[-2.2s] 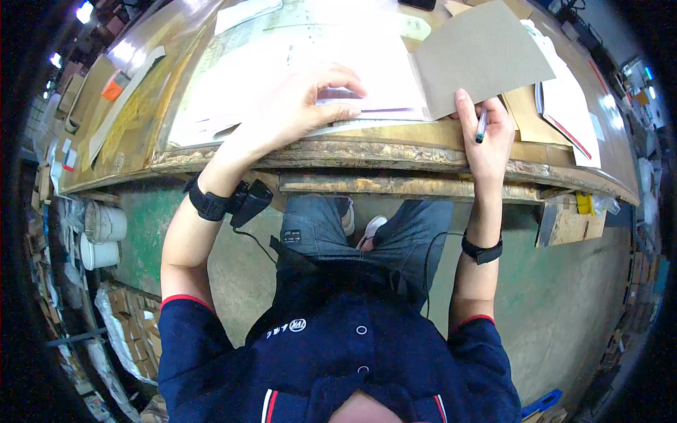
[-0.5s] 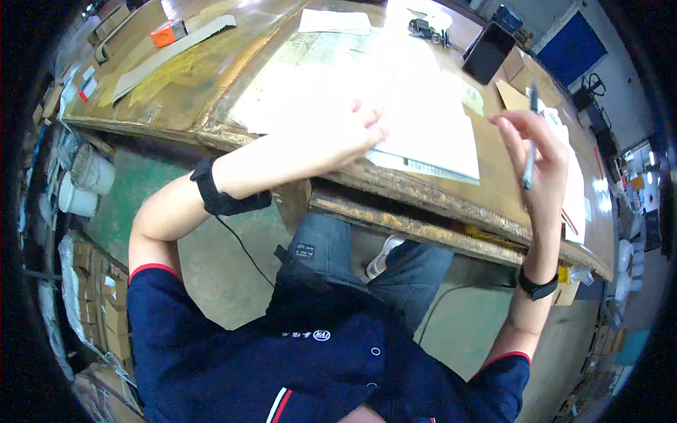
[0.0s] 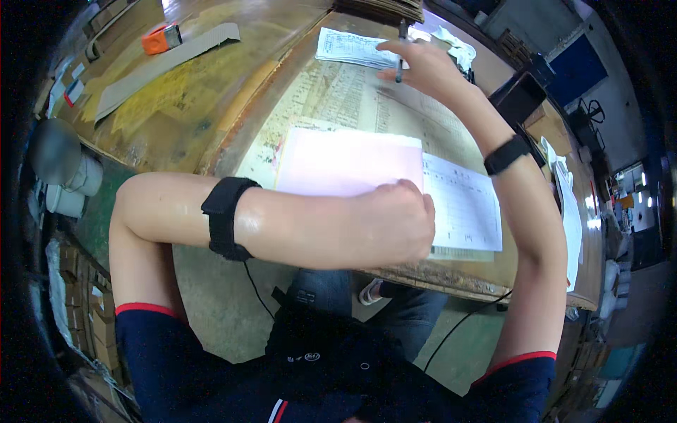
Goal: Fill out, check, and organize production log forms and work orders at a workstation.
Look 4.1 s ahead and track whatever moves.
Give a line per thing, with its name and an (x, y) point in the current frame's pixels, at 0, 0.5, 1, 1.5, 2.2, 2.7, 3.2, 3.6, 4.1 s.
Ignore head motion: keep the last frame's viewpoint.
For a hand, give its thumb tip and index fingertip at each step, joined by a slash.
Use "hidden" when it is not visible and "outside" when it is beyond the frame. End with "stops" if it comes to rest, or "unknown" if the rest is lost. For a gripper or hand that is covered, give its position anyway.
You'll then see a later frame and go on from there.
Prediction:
clear pen with black ends: (401, 53) (379, 56) (488, 132) (498, 174) (500, 180) (487, 177) (488, 183) (484, 183) (490, 184)
form pad with pink and white pages: (391, 185) (381, 182) (405, 202) stops
stack of filled-in white slips: (358, 49) (347, 44) (427, 118) stops
left hand: (389, 230)/(406, 213) (402, 241)/(418, 215) (396, 257)/(423, 234) (411, 252)/(426, 216) (409, 254)/(426, 211) (402, 256)/(419, 211) (399, 255)/(418, 213) stops
right hand: (380, 74)/(382, 48) (376, 59)/(362, 51) (472, 125)/(467, 108) (488, 144)/(470, 163) (464, 149)/(468, 178) (449, 148)/(456, 179) (439, 159)/(453, 185) (441, 160)/(453, 185) (452, 157)/(461, 184)

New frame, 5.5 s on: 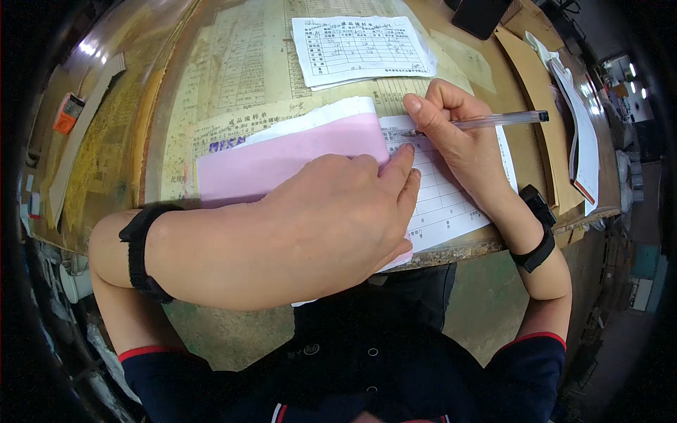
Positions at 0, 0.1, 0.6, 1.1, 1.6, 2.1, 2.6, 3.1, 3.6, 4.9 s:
clear pen with black ends: (476, 123) (479, 123) (484, 121) (485, 121) (486, 120) (489, 118) (493, 122) (492, 123) (491, 123) (473, 155)
right hand: (408, 100)/(439, 132) (411, 99)/(440, 131) (414, 96)/(444, 129) (419, 94)/(446, 128) (423, 93)/(445, 126) (424, 91)/(449, 124) (426, 94)/(451, 127) (423, 94)/(449, 130) (423, 99)/(447, 133) (397, 134)/(425, 162)

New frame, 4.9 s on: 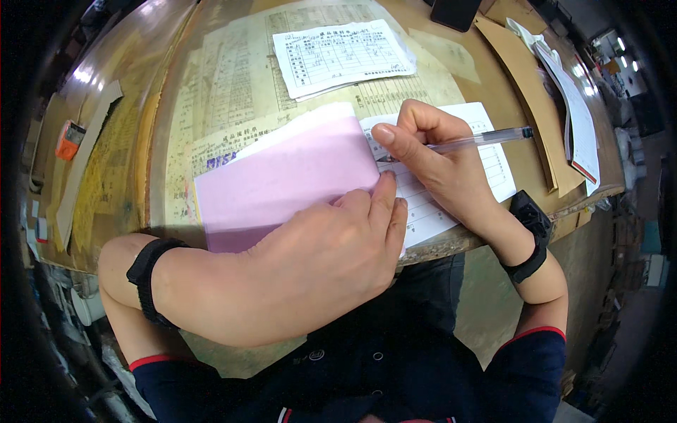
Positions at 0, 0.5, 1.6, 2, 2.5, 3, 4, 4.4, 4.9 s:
clear pen with black ends: (457, 145) (458, 144) (466, 143) (464, 141) (463, 145) (470, 146) (467, 144) (469, 144) (498, 131)
right hand: (379, 133)/(411, 158) (378, 135)/(412, 160) (384, 127)/(413, 153) (384, 128)/(412, 154) (384, 132)/(413, 157) (386, 131)/(415, 156) (390, 126)/(421, 152) (393, 125)/(423, 153) (425, 100)/(452, 140)

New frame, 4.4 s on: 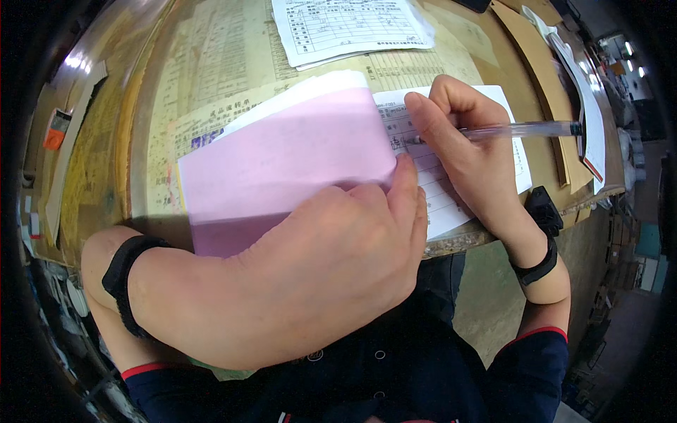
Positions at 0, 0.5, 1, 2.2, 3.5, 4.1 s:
clear pen with black ends: (496, 131) (531, 122) (500, 127) (492, 150) stops
left hand: (361, 243)/(388, 196) (362, 241)/(398, 191) (373, 239)/(406, 187) (362, 251)/(396, 205) (359, 250)/(388, 207) (364, 251)/(389, 211)
right hand: (412, 102)/(444, 136) (454, 77)/(479, 125) (426, 100)/(455, 135) (403, 127)/(435, 156) stops

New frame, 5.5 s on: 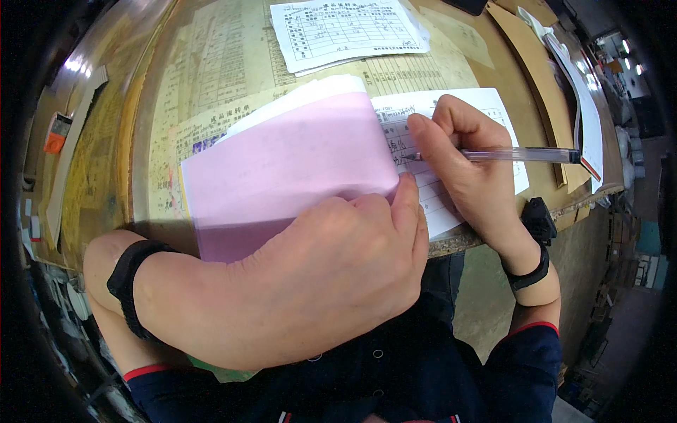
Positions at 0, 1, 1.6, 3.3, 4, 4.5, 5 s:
clear pen with black ends: (495, 154) (548, 137) (500, 127) (499, 125) (502, 123) (514, 145) (498, 165)
right hand: (408, 127)/(439, 156) (479, 85)/(502, 142) (420, 101)/(452, 136) (423, 103)/(454, 135) (428, 99)/(455, 133) (435, 112)/(466, 150) (422, 141)/(457, 169)

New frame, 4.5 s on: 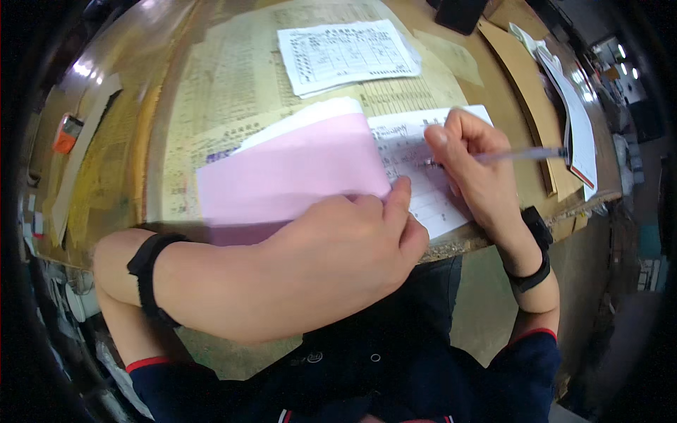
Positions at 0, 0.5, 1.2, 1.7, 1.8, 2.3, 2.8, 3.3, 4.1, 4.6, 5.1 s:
clear pen with black ends: (496, 157) (482, 175) (480, 175) (485, 176) (484, 176) (491, 172) (492, 176) (493, 172) (497, 172) (527, 129) (495, 137)
right hand: (423, 131)/(453, 163) (412, 157)/(445, 181) (409, 153)/(440, 180) (414, 156)/(445, 179) (414, 156)/(445, 179) (422, 149)/(450, 177) (425, 147)/(455, 177) (425, 145)/(453, 173) (433, 139)/(457, 172) (466, 95)/(481, 136) (432, 118)/(459, 149)

